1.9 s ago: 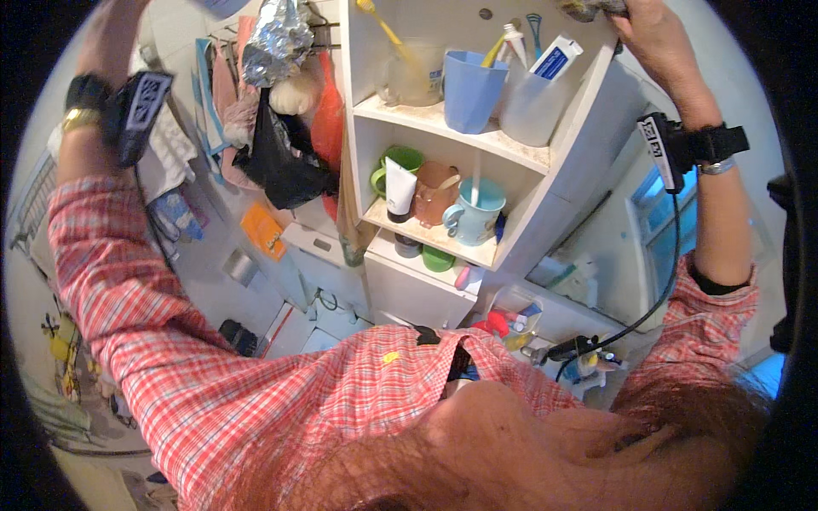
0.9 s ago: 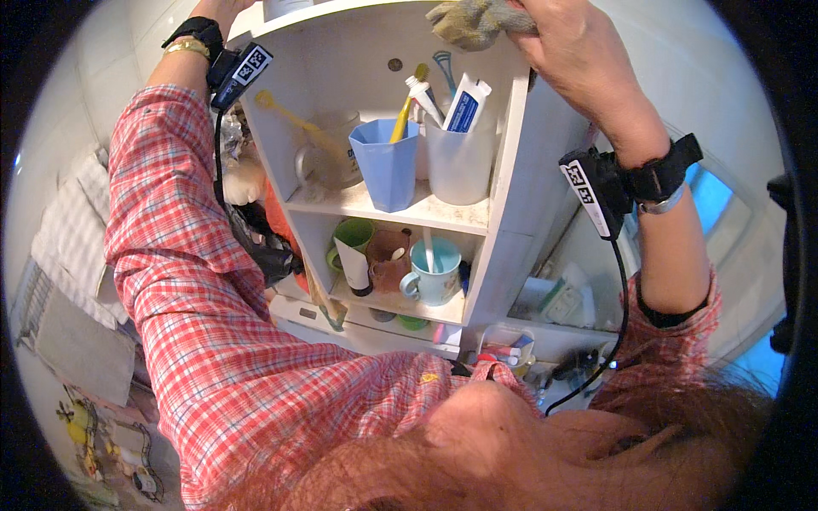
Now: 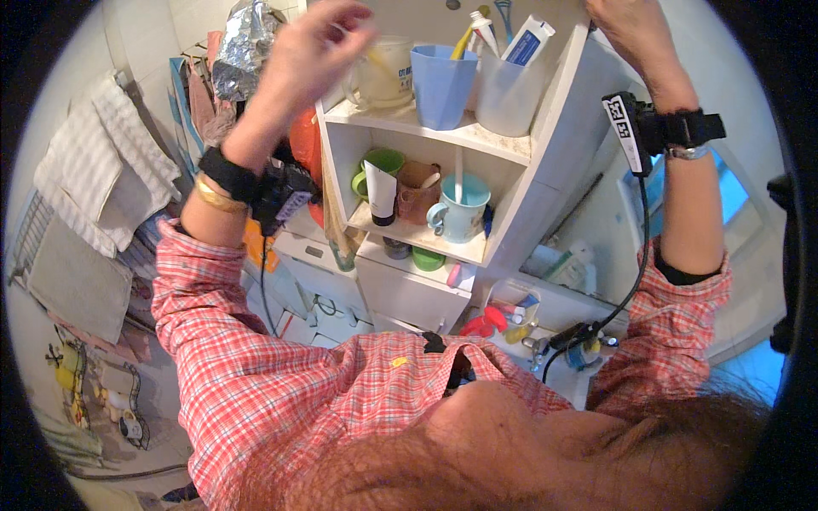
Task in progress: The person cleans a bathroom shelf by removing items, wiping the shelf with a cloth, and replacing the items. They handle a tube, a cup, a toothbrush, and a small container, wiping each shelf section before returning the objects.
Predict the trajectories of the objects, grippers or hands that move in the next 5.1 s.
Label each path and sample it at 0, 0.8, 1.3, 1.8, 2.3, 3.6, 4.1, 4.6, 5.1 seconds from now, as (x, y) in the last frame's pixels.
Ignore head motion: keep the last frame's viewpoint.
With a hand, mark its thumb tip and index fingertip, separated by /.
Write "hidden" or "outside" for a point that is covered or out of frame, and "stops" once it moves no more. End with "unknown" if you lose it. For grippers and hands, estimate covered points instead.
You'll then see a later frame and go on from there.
yellow-grey cleaning cloth: hidden hidden hidden hidden (462, 368) hidden hidden hidden (507, 368)
blue cup with yellow toothbrush: (444, 87) (366, 107) (376, 287) (434, 300) (465, 341) hidden hidden hidden hidden
clear mug with yellow toothbrush: (382, 73) (382, 73) (382, 73) (382, 73) (382, 73) (382, 73) (382, 73) (377, 85) (424, 198)
left hand: (366, 28)/(361, 17) (341, 114)/(338, 94) (370, 310)/(365, 298) (422, 323)/(420, 312) (449, 350)/(448, 346) (374, 223)/(378, 206) (349, 71)/(332, 70) (339, 77)/(336, 85) (360, 180)/(364, 181)

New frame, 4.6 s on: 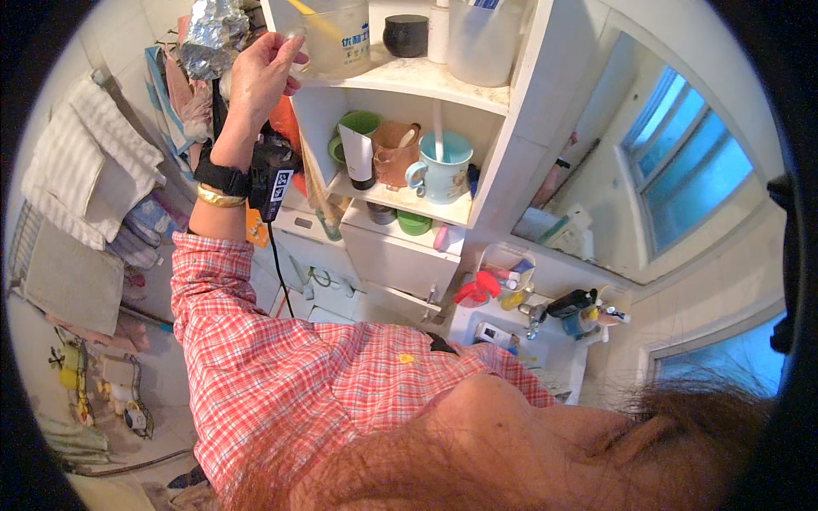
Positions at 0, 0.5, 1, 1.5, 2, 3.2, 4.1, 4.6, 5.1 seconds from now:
yellow-grey cleaning cloth: hidden (501, 339) (476, 346) (471, 392) hidden (546, 261) (527, 262) (528, 278) (505, 317)
clear mug with yellow toothbrush: (336, 40) (379, 153) (479, 304) (486, 372) (493, 370) hidden hidden (495, 359) (495, 359)
left hand: (300, 38)/(299, 47) (321, 141)/(327, 142) (446, 290)/(448, 283) (424, 331)/(432, 318) (384, 346)/(390, 339) (369, 341)/(374, 333) (368, 336)/(373, 329) (344, 238)/(332, 247) (357, 16)/outside
right hand: (498, 374)/(506, 366) (503, 349)/(522, 317) (492, 355)/(490, 314) (482, 397)/(484, 386) (487, 382)/(490, 380) (542, 265)/(580, 257) (530, 267)/(569, 256) (530, 273)/(542, 263) (511, 317)/(523, 302)

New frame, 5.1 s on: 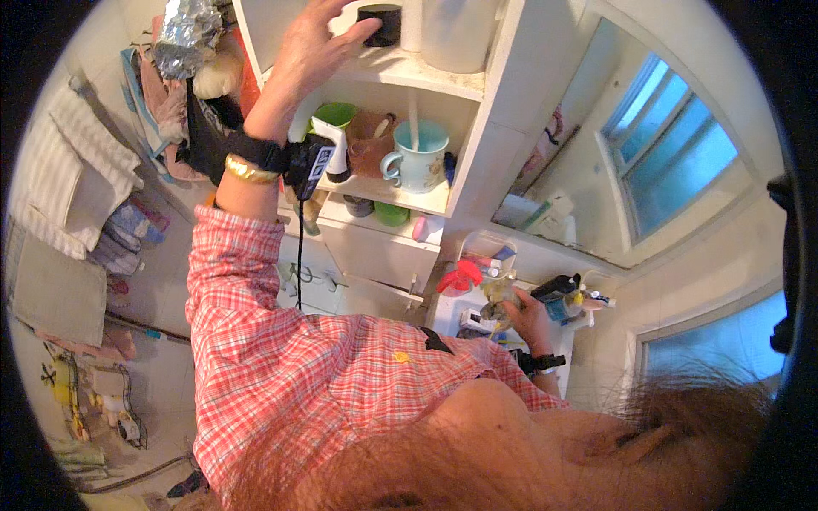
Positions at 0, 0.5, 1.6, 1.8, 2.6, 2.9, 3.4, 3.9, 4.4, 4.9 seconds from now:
yellow-grey cleaning cloth: (498, 304) (513, 315) hidden hidden (517, 100) (520, 124) (524, 188) (522, 297) (503, 375) hidden
frosted cup with toothpaste tubes: (456, 34) (449, 16) (405, 34) (403, 32) (406, 29) (407, 29) (434, 52) (514, 251) (510, 353) hidden
left hand: (373, 19)/outside (479, 19)/outside (434, 20)/outside (433, 20)/outside (432, 14)/outside (435, 15)/outside (469, 45)/outside (512, 247)/(523, 139) (523, 294)/(564, 169) (540, 255)/(566, 161)
right hand: (505, 304)/(514, 290) (512, 322)/(521, 310) outside outside (530, 121)/(531, 91) outside (525, 190)/(542, 128) (539, 294)/(544, 260) (507, 364)/(518, 362) (494, 352)/(504, 356)

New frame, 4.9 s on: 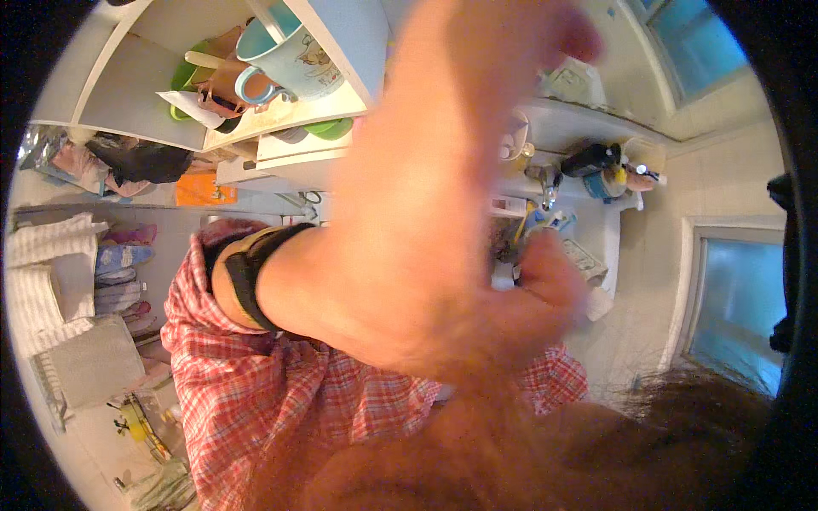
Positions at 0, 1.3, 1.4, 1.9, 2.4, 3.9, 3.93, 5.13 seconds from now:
yellow-grey cleaning cloth: hidden hidden hidden hidden (538, 228) (560, 253) (559, 253) (534, 272)
pale pink bottle: outside outside outside hidden hidden (589, 232) (588, 232) (543, 263)
right hand: (532, 242)/(544, 245) (538, 250)/(546, 249) (539, 252)/(547, 251) (549, 257)/(557, 257) (543, 218)/(544, 208) (578, 224)/(583, 215) (577, 226)/(582, 219) (549, 268)/(558, 272)

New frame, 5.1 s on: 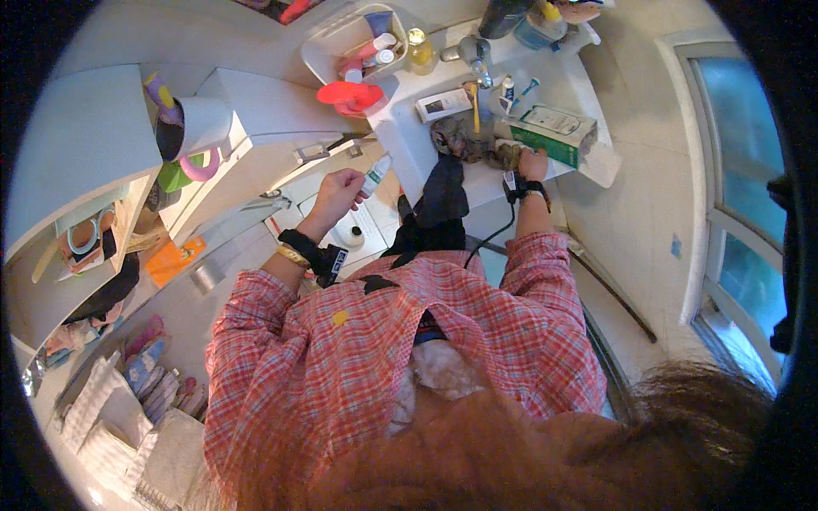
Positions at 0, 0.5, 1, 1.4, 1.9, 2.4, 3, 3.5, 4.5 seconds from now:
yellow-grey cleaning cloth: (507, 157) (486, 211) (472, 208) (549, 151) (475, 197) (519, 195) (550, 179) (568, 169) (485, 124)
small white and green tube: (374, 176) (382, 171) (382, 181) (385, 175) (434, 150) (549, 157) hidden hidden hidden
left hand: (362, 177)/(366, 182) (373, 177)/(376, 179) (373, 188)/(376, 189) (373, 184)/(377, 184) (421, 167)/(426, 165) (448, 160)/(445, 145) (367, 205)/(364, 193) (352, 201)/(351, 190) unknown
right hand: (521, 147)/(534, 147) (490, 202)/(494, 196) (469, 191)/(470, 177) (565, 146)/(582, 145) (480, 172)/(480, 171) (545, 175)/(540, 178) (582, 143)/(583, 145) (575, 149)/(595, 150) (484, 90)/(488, 66)

